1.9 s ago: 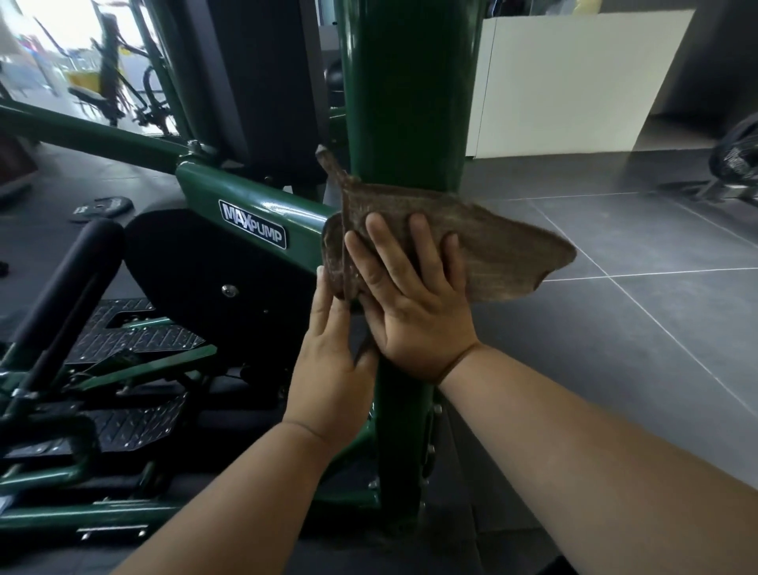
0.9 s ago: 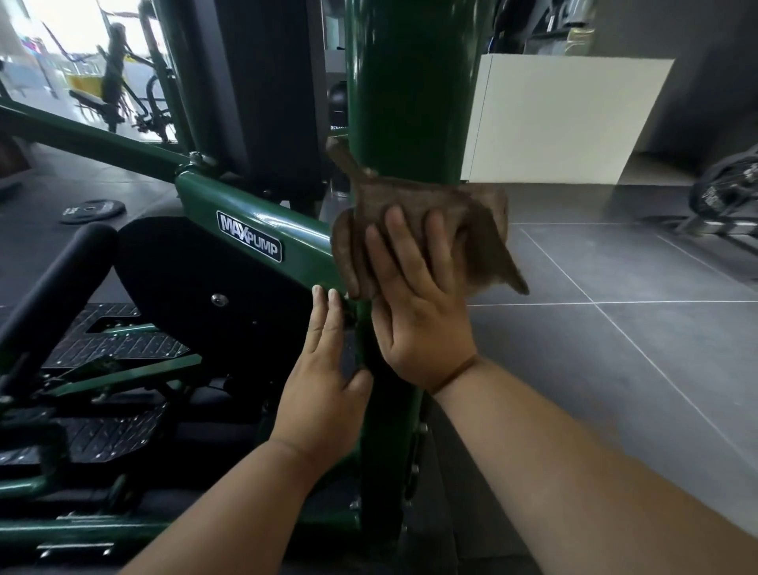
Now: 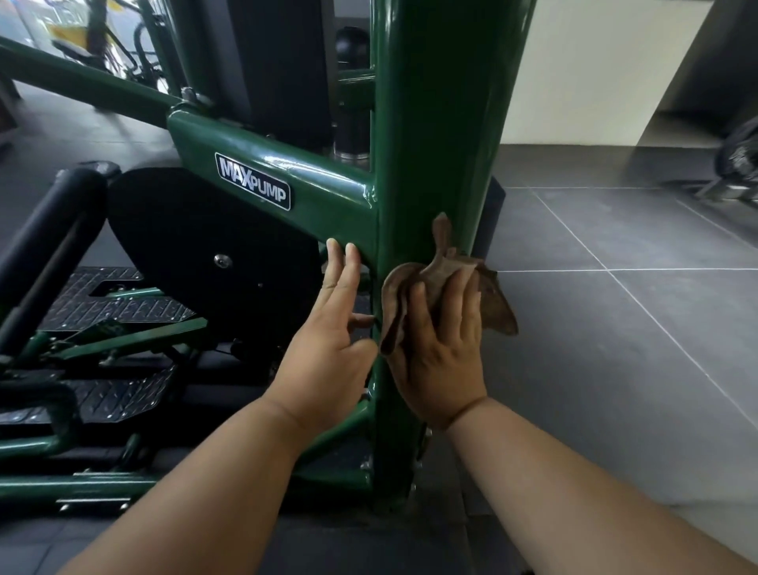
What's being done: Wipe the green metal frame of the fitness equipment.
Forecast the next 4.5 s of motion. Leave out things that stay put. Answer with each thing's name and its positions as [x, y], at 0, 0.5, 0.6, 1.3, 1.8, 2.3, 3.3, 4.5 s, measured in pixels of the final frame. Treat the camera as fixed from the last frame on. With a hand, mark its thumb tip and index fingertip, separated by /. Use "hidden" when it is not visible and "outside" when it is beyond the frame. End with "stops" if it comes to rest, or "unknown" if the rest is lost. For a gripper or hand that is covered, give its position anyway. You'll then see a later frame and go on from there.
brown cleaning cloth: [445, 290] [437, 327] [435, 334] [425, 379] [416, 382] [415, 410] [411, 406] [414, 429]
left hand: [369, 338]/[354, 243] [332, 334]/[348, 256] [331, 347]/[344, 277] [367, 443]/[359, 369] [365, 452]/[361, 407] [374, 440]/[381, 417] [358, 355]/[359, 367] [396, 430]/[379, 393]

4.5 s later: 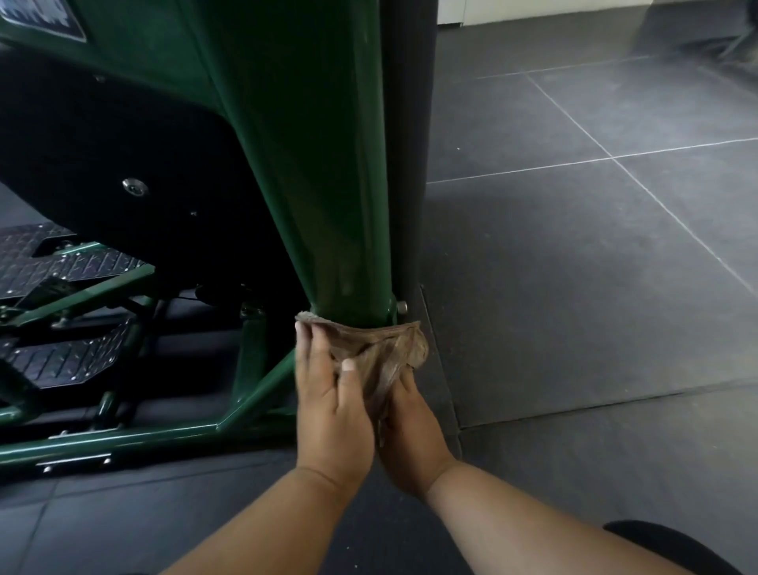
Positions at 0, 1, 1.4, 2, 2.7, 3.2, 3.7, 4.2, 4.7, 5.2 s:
brown cleaning cloth: [373, 353] [366, 356] [370, 371] [382, 367] [366, 397] [358, 415] [381, 395] [370, 394] [381, 391] [379, 407]
left hand: [346, 358]/[321, 316] [318, 374]/[313, 330] [322, 377]/[308, 331] [309, 384]/[300, 331] [313, 384]/[299, 330] [318, 382]/[300, 329] [317, 385]/[300, 331] [323, 382]/[301, 331] [323, 385]/[300, 331] [330, 391]/[296, 332]
right hand: [360, 404]/[364, 359] [379, 348]/[378, 326] [377, 373]/[381, 348] [400, 422]/[380, 377] [403, 412]/[378, 394] [374, 420]/[344, 404] [391, 438]/[377, 395] [346, 433]/[374, 387] [378, 404]/[390, 370] [373, 407]/[403, 383]

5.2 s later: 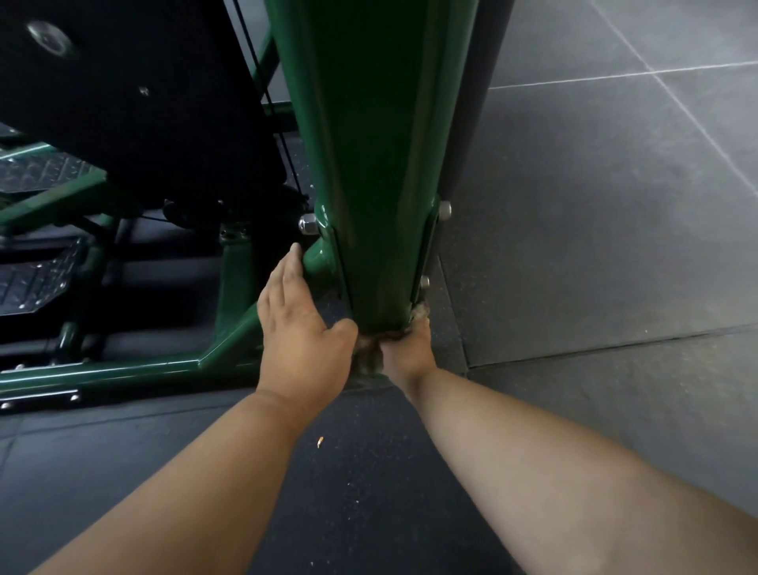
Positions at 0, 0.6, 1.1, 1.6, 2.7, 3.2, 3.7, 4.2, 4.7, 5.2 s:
brown cleaning cloth: [385, 344] [355, 362] [364, 368] [357, 364] [376, 365] [400, 352] [392, 357] [390, 346] [393, 349] [395, 340]
left hand: [338, 322]/[292, 246] [334, 322]/[295, 243] [331, 322]/[296, 242] [329, 328]/[297, 243] [324, 353]/[270, 276] [327, 355]/[269, 277] [329, 354]/[267, 277] [336, 345]/[266, 279] [377, 342]/[394, 312] [377, 343]/[392, 313]
right hand: [379, 344]/[411, 318] [357, 341]/[350, 335] [383, 354]/[374, 342] [364, 351]/[360, 342] [378, 353]/[387, 346] [385, 348]/[394, 327] [371, 351]/[388, 328] [409, 342]/[423, 315] [412, 333]/[409, 310] [410, 326]/[404, 298]

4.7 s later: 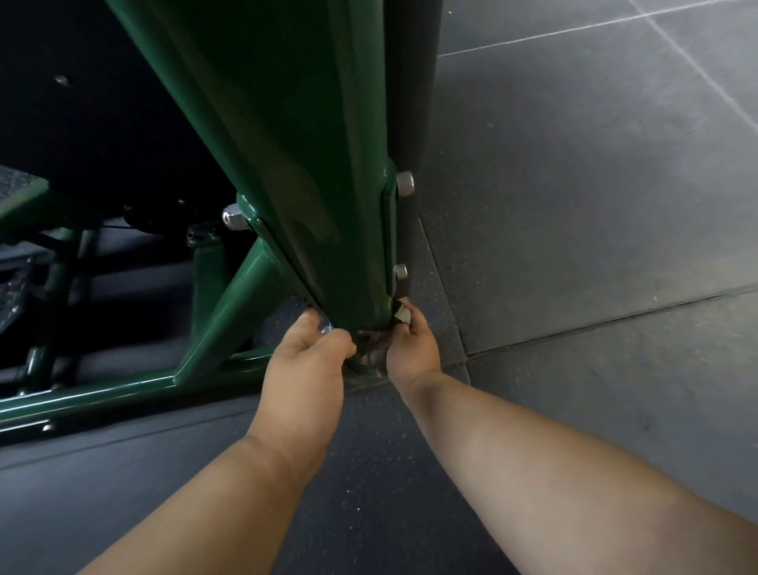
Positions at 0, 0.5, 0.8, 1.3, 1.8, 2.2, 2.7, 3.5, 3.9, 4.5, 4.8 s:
brown cleaning cloth: [379, 346] [379, 337] [378, 341] [373, 333] [368, 338] [366, 339] [385, 340] [299, 353] [327, 350] [313, 339] [324, 335]
left hand: [349, 348]/[363, 312] [348, 350]/[359, 314] [346, 359]/[356, 303] [337, 357]/[352, 310] [332, 354]/[339, 304] [338, 352]/[341, 303] [345, 343]/[346, 314] [283, 341]/[282, 342] [326, 325]/[325, 306] [330, 343]/[308, 339] [336, 359]/[324, 351]
right hand: [398, 326]/[393, 301] [394, 320]/[385, 289] [399, 328]/[391, 296] [392, 319]/[384, 284] [391, 305]/[385, 279] [395, 292]/[389, 270] [412, 288]/[385, 296] [396, 301]/[387, 311] [365, 294]/[370, 281] [371, 293]/[378, 280] [375, 297]/[377, 285]

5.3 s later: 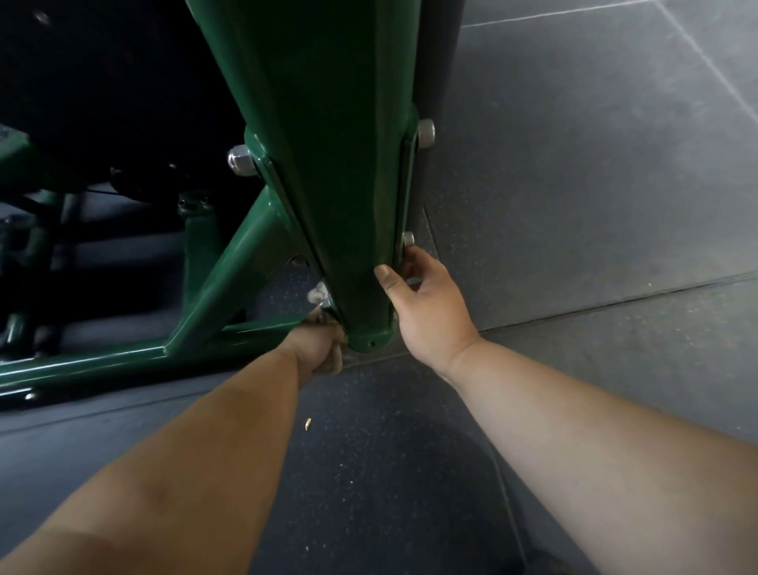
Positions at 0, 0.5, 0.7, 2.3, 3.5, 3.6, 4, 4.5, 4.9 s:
brown cleaning cloth: [326, 326] [325, 313] [327, 307] [315, 307] [322, 297] [320, 295] [321, 293] [316, 304] [317, 305]
left hand: [336, 340]/[343, 330] [337, 330]/[327, 315] [341, 327]/[333, 314] [325, 325]/[320, 313] [320, 266]/[333, 280] [315, 262]/[332, 271] [308, 267]/[328, 284] [319, 283]/[330, 289] [309, 282]/[331, 274]
right hand: [380, 263]/[382, 253] [373, 282]/[382, 252] [375, 284]/[387, 256] [364, 320]/[363, 311] [365, 311]/[361, 300] [365, 313]/[362, 302] [352, 309]/[348, 295] [367, 299]/[368, 289] [364, 297]/[368, 289]

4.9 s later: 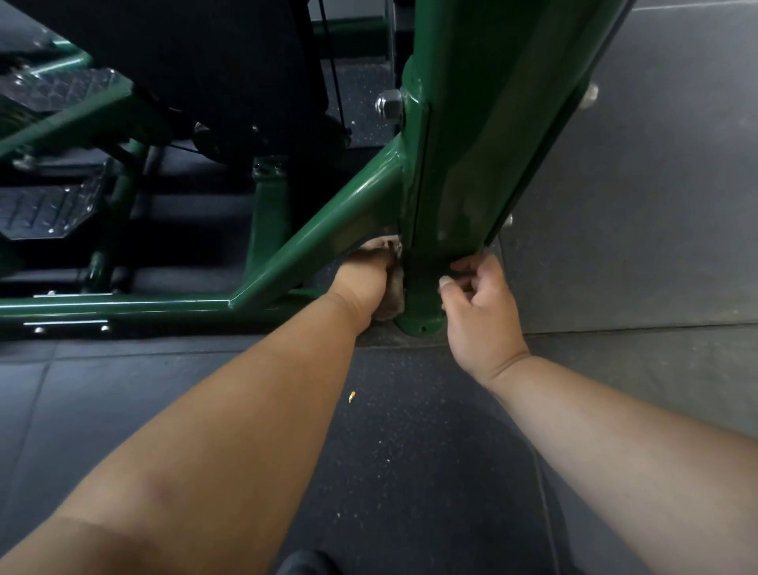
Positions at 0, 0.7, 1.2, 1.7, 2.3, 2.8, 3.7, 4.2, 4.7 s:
brown cleaning cloth: [388, 279] [389, 276] [376, 277] [328, 210] [290, 240] [290, 249] [261, 297] [255, 300] [264, 290]
left hand: [384, 255]/[407, 250] [384, 265]/[410, 246] [367, 270]/[384, 246] [325, 172]/[332, 155] [325, 193]/[306, 230] [307, 195]/[336, 222] [266, 244]/[289, 247] [272, 244]/[289, 249] [278, 236]/[299, 245]
right hand: [446, 275]/[451, 267] [452, 287]/[441, 271] [451, 286]/[439, 270] [410, 272]/[410, 235] [417, 258]/[415, 209] [421, 271]/[410, 223] [372, 279]/[362, 220] [318, 225]/[295, 166] [317, 230]/[345, 196]

